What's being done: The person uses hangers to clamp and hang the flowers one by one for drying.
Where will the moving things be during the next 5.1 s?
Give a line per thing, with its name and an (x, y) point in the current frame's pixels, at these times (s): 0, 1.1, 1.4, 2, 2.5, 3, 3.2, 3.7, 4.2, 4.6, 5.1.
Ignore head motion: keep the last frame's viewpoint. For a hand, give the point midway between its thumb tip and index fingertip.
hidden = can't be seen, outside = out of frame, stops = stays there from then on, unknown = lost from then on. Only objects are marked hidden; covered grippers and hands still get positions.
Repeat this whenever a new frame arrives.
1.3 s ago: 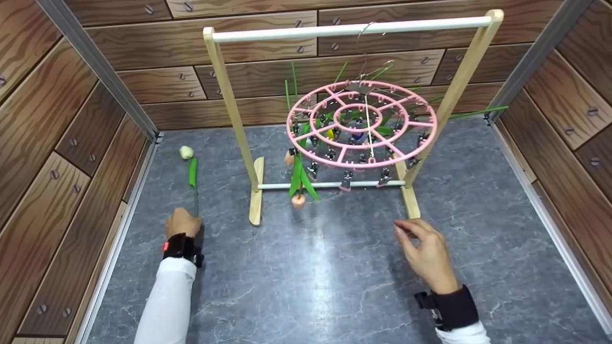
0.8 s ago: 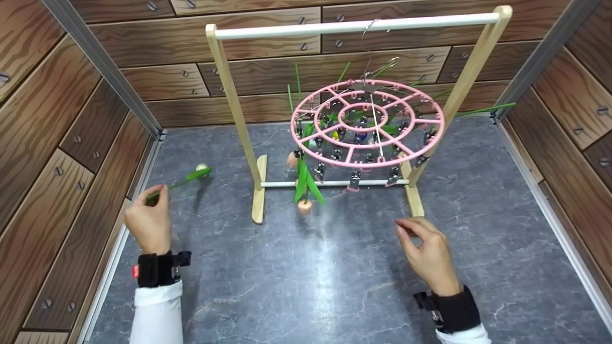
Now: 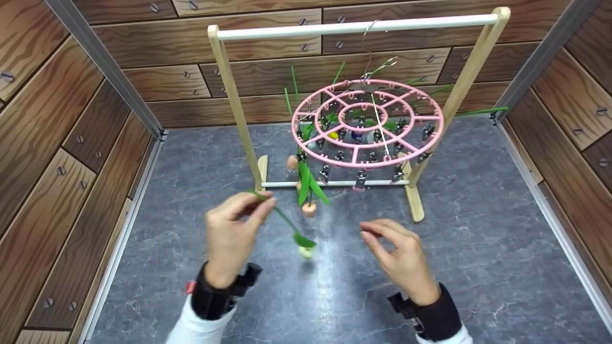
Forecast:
white tulip with green stem: (295, 232) (358, 209) (358, 210) (357, 201) (359, 194) (363, 192) (359, 194) (352, 190) (350, 194) (346, 191) (346, 191)
left hand: (283, 203) (359, 194) (358, 192) (354, 186) (351, 181) (354, 180) (352, 180) (347, 179) (339, 177) (317, 183) unknown
right hand: (369, 232) (368, 218) (384, 190) (373, 179) (382, 177) (381, 179) (378, 176) (383, 185) (403, 201) (408, 206) unknown

